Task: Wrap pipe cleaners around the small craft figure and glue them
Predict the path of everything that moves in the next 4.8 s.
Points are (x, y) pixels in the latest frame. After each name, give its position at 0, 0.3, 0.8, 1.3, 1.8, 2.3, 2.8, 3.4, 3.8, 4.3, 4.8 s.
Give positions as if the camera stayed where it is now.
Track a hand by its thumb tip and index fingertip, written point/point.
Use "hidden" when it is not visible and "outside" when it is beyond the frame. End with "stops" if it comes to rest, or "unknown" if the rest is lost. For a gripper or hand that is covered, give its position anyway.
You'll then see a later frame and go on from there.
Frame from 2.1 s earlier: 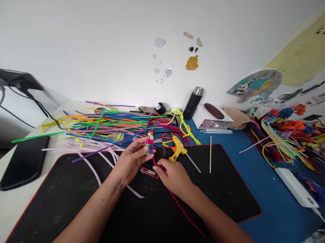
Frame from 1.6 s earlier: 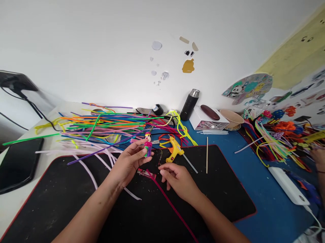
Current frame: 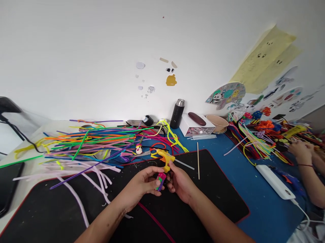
pink, purple and green craft figure: (160, 181) (160, 185) (139, 163) (128, 154) (130, 155) (132, 155) (132, 155) (135, 158) (138, 159) (136, 158) (129, 153)
yellow hot glue gun: (167, 159) (167, 158) (166, 161) (151, 147) (147, 148) (149, 147) (151, 148) (156, 147) (157, 147) (154, 148) (153, 151)
left hand: (164, 181)/(164, 172) (163, 188)/(166, 177) (140, 162)/(140, 154) (129, 155)/(125, 146) (131, 157)/(129, 146) (132, 158)/(130, 148) (133, 159)/(129, 148) (135, 160)/(134, 150) (138, 162)/(138, 152) (136, 161)/(136, 151) (130, 155)/(126, 146)
right hand: (169, 157)/(166, 172) (167, 157)/(163, 168) (164, 169)/(159, 175) (144, 158)/(142, 161) (141, 163)/(140, 162) (145, 161)/(145, 162) (150, 156)/(144, 158) (154, 149)/(147, 153) (156, 149)/(150, 156) (153, 152)/(147, 156) (149, 154)/(144, 161)

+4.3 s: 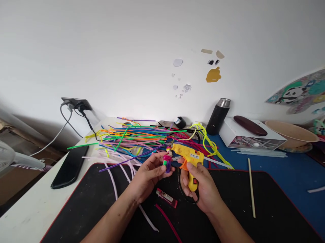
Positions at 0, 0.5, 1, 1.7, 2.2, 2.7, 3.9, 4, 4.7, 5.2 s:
pink, purple and green craft figure: (167, 163) (160, 156) stops
yellow hot glue gun: (190, 158) (188, 161) stops
left hand: (167, 167)/(167, 155) (161, 159)/(158, 147) (160, 158)/(157, 147) stops
right hand: (187, 161)/(179, 165) (183, 163)/(176, 169) (178, 165)/(179, 176) (179, 166)/(183, 183) (179, 167)/(184, 186) (179, 166)/(186, 188) (178, 167)/(186, 190) (178, 167)/(186, 191) (179, 166)/(187, 187) (178, 166)/(186, 187)

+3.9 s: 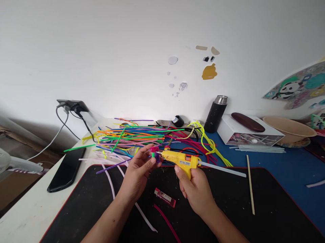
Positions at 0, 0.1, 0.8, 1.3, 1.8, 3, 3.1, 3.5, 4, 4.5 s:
yellow hot glue gun: (183, 161) (182, 161) (183, 161) (183, 161) (182, 161) (183, 160) (187, 158) (196, 152) (207, 170) (204, 166)
right hand: (175, 166)/(184, 189) (175, 166)/(183, 190) (176, 165)/(185, 186) (175, 165)/(184, 186) (175, 165)/(184, 183) (175, 164)/(182, 181) (178, 161)/(181, 177) (195, 151)/(186, 157) (207, 167)/(197, 177) (200, 160)/(193, 170)

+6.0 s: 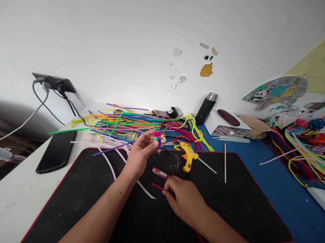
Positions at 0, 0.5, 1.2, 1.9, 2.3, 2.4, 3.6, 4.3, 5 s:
pink, purple and green craft figure: (157, 139) (157, 139) (161, 142) (163, 144) (164, 145) stops
dark pink pipe cleaner: (183, 213) (198, 184) (195, 160) (200, 167) (198, 170) (198, 170) (197, 171) (200, 172) (201, 172)
left hand: (160, 141)/(156, 131) (159, 141)/(155, 130) (162, 143)/(160, 134) (164, 146)/(163, 136) (166, 146)/(164, 137) (167, 147)/(164, 138) (167, 145)/(165, 142) (165, 144)/(163, 141) (165, 144)/(163, 139)
right hand: (168, 192)/(166, 193) (169, 159)/(168, 160) (173, 142)/(168, 144) (172, 145)/(172, 150) (171, 146)/(172, 152) (171, 146)/(171, 151) (170, 147)/(171, 153) (169, 148)/(168, 153) (170, 146)/(168, 151)

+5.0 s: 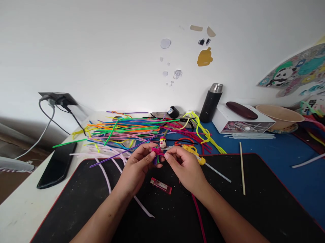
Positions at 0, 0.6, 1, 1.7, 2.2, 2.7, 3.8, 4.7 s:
dark pink pipe cleaner: (194, 198) (194, 196) (197, 197) (200, 201) (199, 202) (199, 205) (197, 202) (194, 200)
left hand: (158, 152)/(156, 146) (157, 154)/(158, 148) (155, 154)/(158, 149) (157, 157)/(159, 150) (157, 158)/(159, 151) (157, 156)/(159, 150) (160, 157)/(161, 151) (159, 159)/(160, 150)
right hand: (166, 154)/(165, 159) (164, 154)/(165, 158) (164, 154)/(166, 158) (163, 156)/(164, 156) (164, 156)/(165, 158) (163, 155)/(160, 153) (160, 157)/(162, 154) (161, 156)/(163, 153)

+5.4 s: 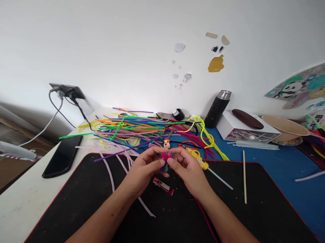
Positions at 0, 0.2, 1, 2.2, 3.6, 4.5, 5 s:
pink, purple and green craft figure: (166, 162) (165, 162) (168, 158) (171, 156) (165, 152) (164, 154) (163, 157)
left hand: (168, 160)/(168, 153) (168, 161)/(167, 153) (172, 164)/(168, 145) (167, 164)/(171, 153) (167, 154)/(164, 150) (165, 154)/(164, 156) (163, 157)/(161, 163)
right hand: (167, 157)/(168, 154) (167, 158)/(167, 155) (168, 156)/(170, 155) (174, 152)/(175, 155) (170, 154)/(170, 160) (168, 155)/(168, 164) (166, 158)/(169, 159)

